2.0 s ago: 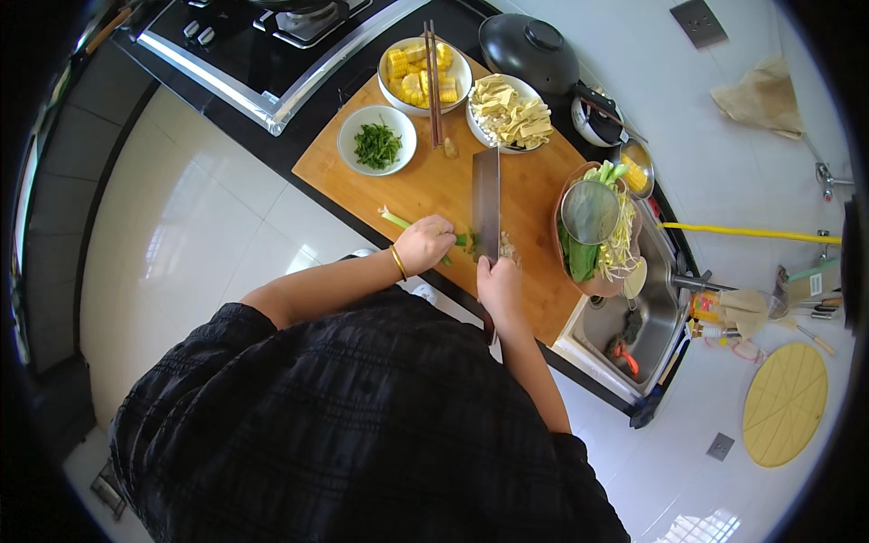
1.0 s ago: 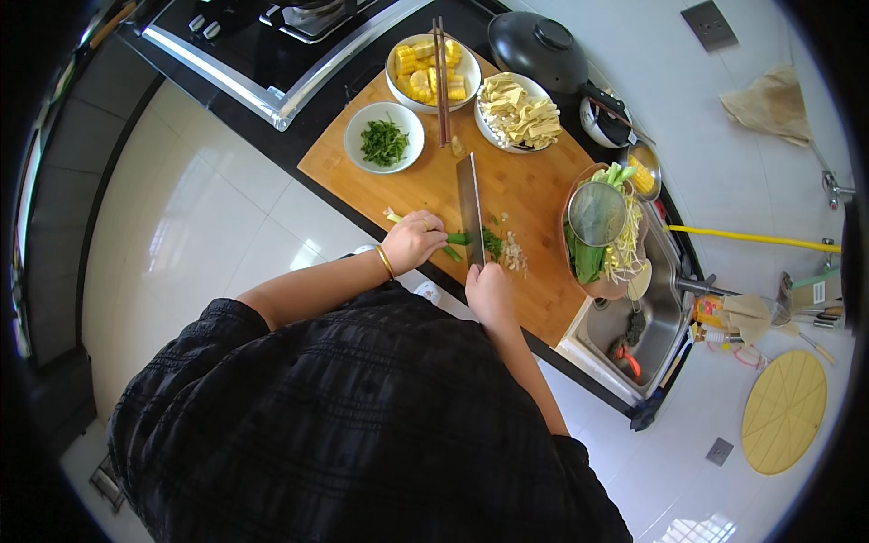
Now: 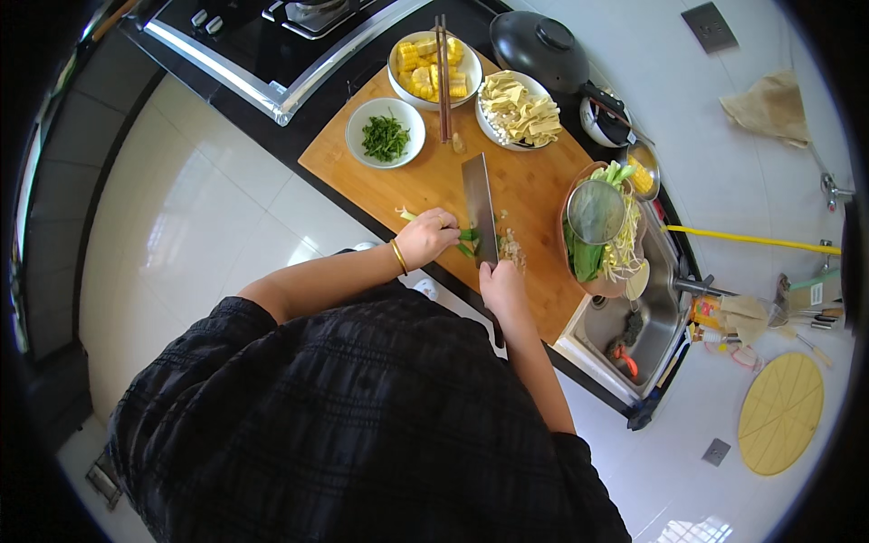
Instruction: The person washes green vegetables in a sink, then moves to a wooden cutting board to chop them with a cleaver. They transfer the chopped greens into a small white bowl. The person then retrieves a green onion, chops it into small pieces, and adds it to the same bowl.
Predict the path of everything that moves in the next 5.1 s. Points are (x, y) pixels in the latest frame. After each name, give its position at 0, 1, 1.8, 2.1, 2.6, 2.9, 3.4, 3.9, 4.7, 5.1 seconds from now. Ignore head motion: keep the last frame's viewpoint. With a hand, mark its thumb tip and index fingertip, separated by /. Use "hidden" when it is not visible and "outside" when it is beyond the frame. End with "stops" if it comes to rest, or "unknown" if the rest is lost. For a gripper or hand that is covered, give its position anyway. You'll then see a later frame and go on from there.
cleaver with wooden handle: (479, 219) (480, 214) (473, 226) (473, 211) (471, 209) (465, 223) (462, 222) (486, 214) (487, 214) (516, 231)
green onion stalk: (437, 231) (439, 231) (436, 231) (436, 229) (436, 230) (434, 228) (432, 229) (434, 231) (426, 224) (409, 221)
left hand: (454, 246)/(457, 236) (442, 237)/(445, 234) (436, 238)/(445, 233) (436, 237)/(447, 232) (439, 240)/(448, 234) (436, 243)/(445, 233) (437, 243)/(445, 233) (438, 241)/(443, 234) (431, 235)/(432, 230) (467, 235)/(464, 230)
right hand: (484, 264)/(490, 277) (483, 258)/(488, 270) (490, 268)/(499, 278) (486, 257)/(494, 265) (484, 255)/(491, 267) (486, 266)/(496, 276) (486, 262)/(494, 270) (500, 259)/(507, 269) (485, 260)/(487, 269) (505, 273)/(505, 298)

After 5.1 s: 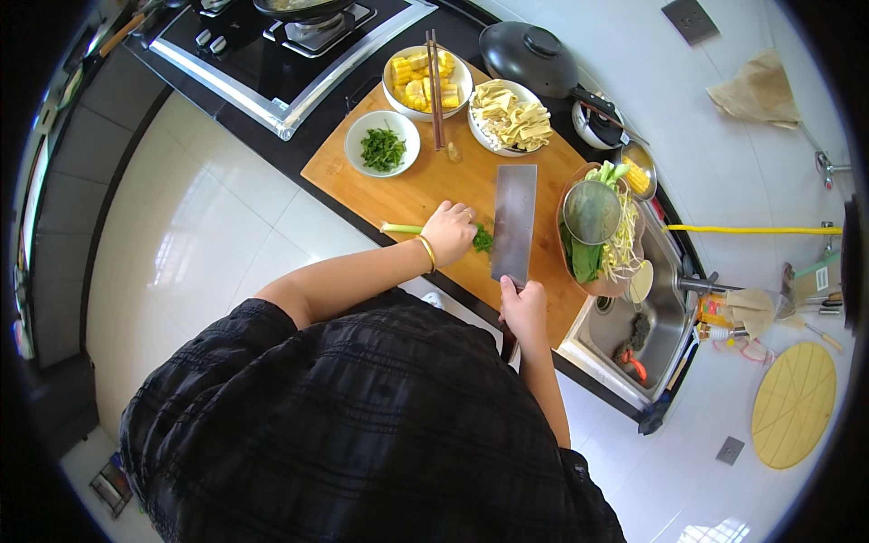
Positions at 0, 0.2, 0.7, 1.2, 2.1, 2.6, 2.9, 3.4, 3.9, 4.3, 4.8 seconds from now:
cleaver with wooden handle: (513, 235) (518, 239) (478, 244) (490, 232) (481, 240) (482, 239) (487, 245) (516, 240) (498, 272) (458, 260) (377, 188)
green onion stalk: (410, 229) (410, 229) (431, 232) (445, 238) (446, 240) (448, 241) (448, 240) (434, 225) (428, 190) stops
left hand: (467, 241)/(463, 237) (466, 225)/(462, 223) (428, 236)/(427, 231) (444, 241)/(443, 237) (447, 244)/(446, 241) (453, 244)/(453, 243) (453, 244)/(453, 242) (432, 232)/(438, 224) (471, 223)/(470, 219) (495, 249)/(482, 226) (412, 163)/(385, 150)
right hand: (504, 276)/(505, 301) (508, 282)/(509, 305) (485, 289)/(491, 298) (491, 273)/(496, 289) (485, 282)/(492, 296) (486, 279)/(495, 293) (493, 289)/(500, 304) (509, 285)/(510, 304) (515, 316)/(527, 296) (486, 294)/(498, 268) (412, 218)/(419, 200)

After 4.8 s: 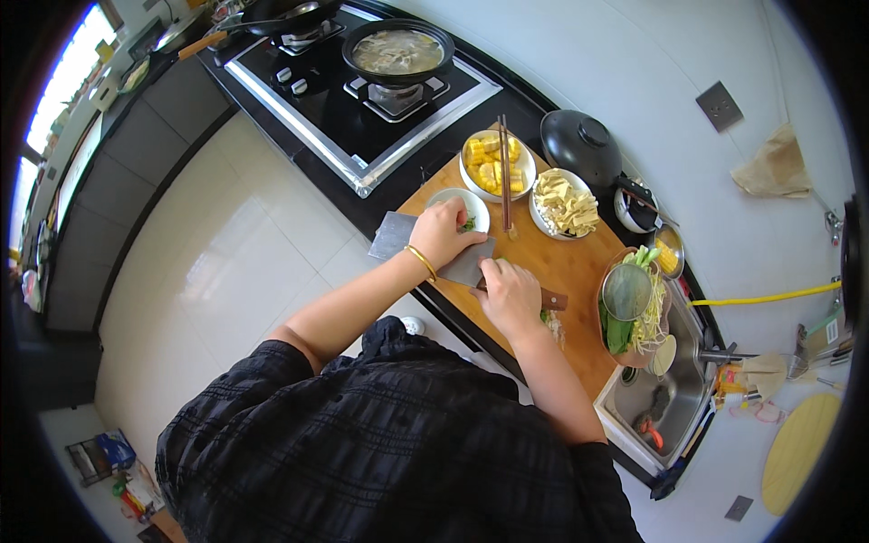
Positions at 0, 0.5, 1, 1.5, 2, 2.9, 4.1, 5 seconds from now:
cleaver with wooden handle: (451, 258) (464, 254) (467, 272) (539, 353) (560, 401) (549, 368) (472, 251) (490, 252)
left hand: (482, 239)/(460, 224) (463, 207)/(460, 203) (462, 207)/(459, 204) (483, 279)/(491, 266) (497, 275)/(505, 271) (547, 317)/(555, 284) (479, 213)/(482, 196) (457, 243)/(483, 219)
right hand: (478, 287)/(487, 273) (490, 289)/(500, 268) (497, 316)/(509, 290) (542, 402)/(560, 392) (547, 443)/(568, 435) (541, 395)/(527, 400) (466, 276)/(451, 291) (485, 282)/(467, 292)

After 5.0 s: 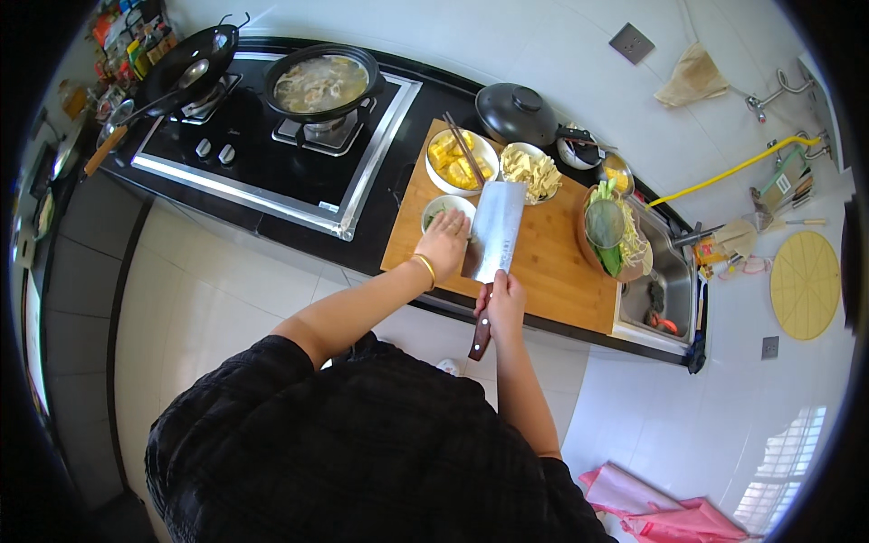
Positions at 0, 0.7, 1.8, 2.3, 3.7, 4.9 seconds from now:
cleaver with wooden handle: (493, 242) (499, 242) (558, 260) (561, 287) (464, 267) (455, 263)
left hand: (455, 245)/(469, 215) (445, 226)/(460, 194) (472, 203)/(463, 211) (495, 260)/(498, 250) (465, 238)/(451, 222) (481, 233)/(475, 227)
right hand: (500, 269)/(488, 284) (506, 272)/(494, 290) (549, 299)/(543, 307) (555, 330)/(576, 321) (500, 288)/(514, 272) (486, 288)/(501, 270)

